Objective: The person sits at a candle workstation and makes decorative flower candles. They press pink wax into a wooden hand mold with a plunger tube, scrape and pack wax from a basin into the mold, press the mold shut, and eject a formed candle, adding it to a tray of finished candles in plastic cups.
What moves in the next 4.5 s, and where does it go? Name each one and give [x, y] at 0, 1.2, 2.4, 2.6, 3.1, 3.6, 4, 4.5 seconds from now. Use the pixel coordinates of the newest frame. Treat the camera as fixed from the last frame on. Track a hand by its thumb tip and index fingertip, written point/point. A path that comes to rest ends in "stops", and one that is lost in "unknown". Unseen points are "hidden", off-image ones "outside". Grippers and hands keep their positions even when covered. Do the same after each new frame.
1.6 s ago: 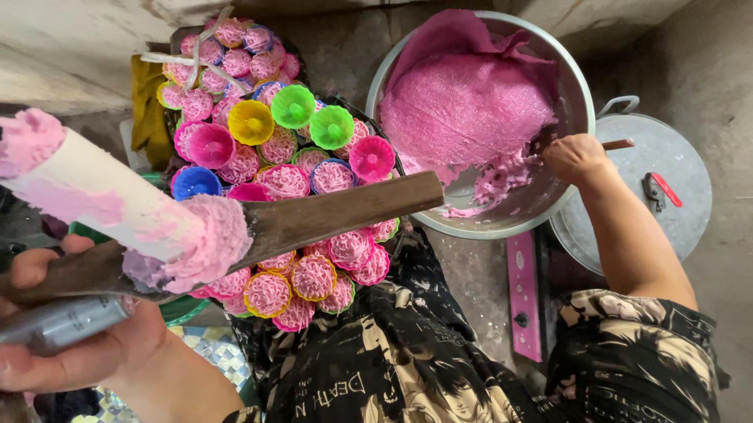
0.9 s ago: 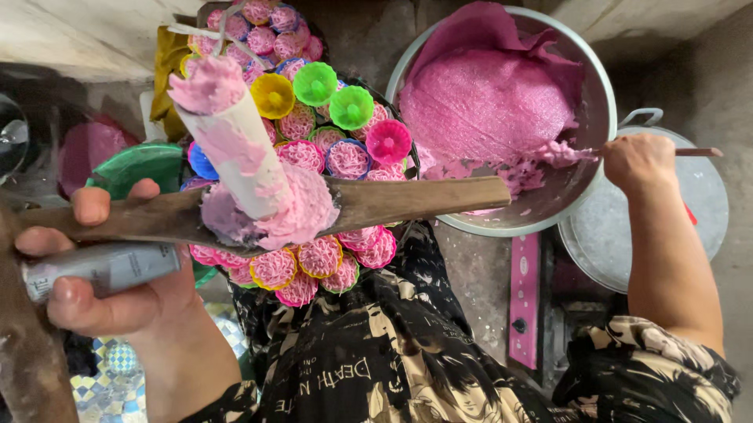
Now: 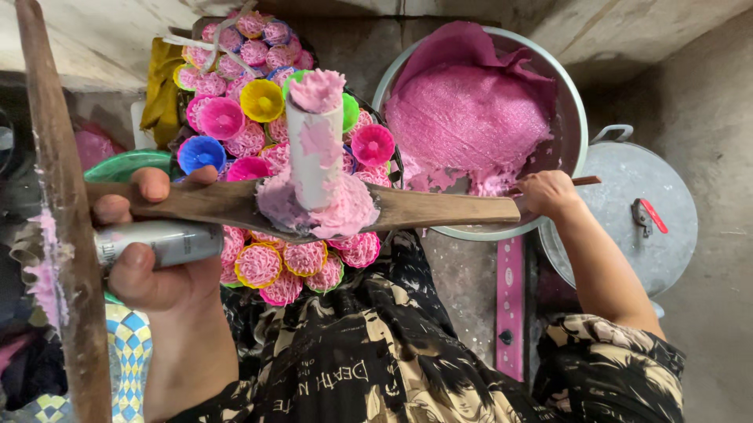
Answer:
wooden plunger with white tube: [318, 202] [335, 218] [427, 241] [417, 237] [428, 222] [449, 203] [440, 186] [430, 215]
wooden mold with metal cylinder: [75, 249] [101, 268] [464, 193] [472, 197] [457, 160] [501, 138] [466, 139] [424, 141]
wooden spatula: [541, 187] [556, 170] [609, 194] [641, 178] [612, 219] [520, 213] [551, 190] [577, 171]
left hand: [140, 251]/[118, 218] [168, 270]/[145, 234] [453, 190]/[465, 162] [464, 203]/[474, 175] [453, 158]/[450, 141] [483, 149]/[479, 135] [472, 123]/[471, 104] [430, 147]/[427, 123]
right hand: [530, 190]/[529, 191] [545, 172]/[547, 177] [631, 190]/[605, 201] [617, 196]/[607, 176] [577, 204]/[571, 193] [391, 230]/[359, 206] [303, 285]/[259, 268] [562, 176]/[585, 164]

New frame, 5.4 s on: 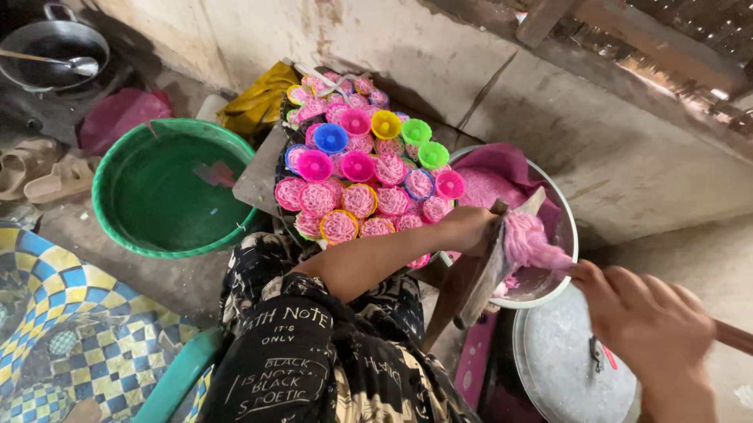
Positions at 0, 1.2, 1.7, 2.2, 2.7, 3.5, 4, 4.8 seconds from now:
wooden plunger with white tube: [455, 289] [480, 262] [472, 266] [462, 272] [429, 278] [473, 195] [491, 156] [418, 218]
wooden mold with metal cylinder: [499, 249] [503, 206] [491, 203] [472, 179] [429, 153] [406, 147] [467, 247] [271, 73]
wooden spatula: [618, 289] [582, 261] [556, 262] [544, 265] [507, 259] [491, 266] [489, 263] hidden
left hand: [494, 240]/[493, 229] [498, 204]/[498, 194] [492, 215]/[502, 205] [479, 216]/[492, 205] [414, 188]/[428, 182] [441, 163]/[444, 150] [472, 219]/[475, 194] [319, 133]/[329, 101]
right hand: [594, 281]/[593, 273] [571, 267]/[589, 263] [552, 271]/[561, 265] [543, 271]/[553, 262] [497, 266]/[513, 256] [492, 284]/[495, 280] [483, 264]/[484, 260] [476, 206]/[433, 215]

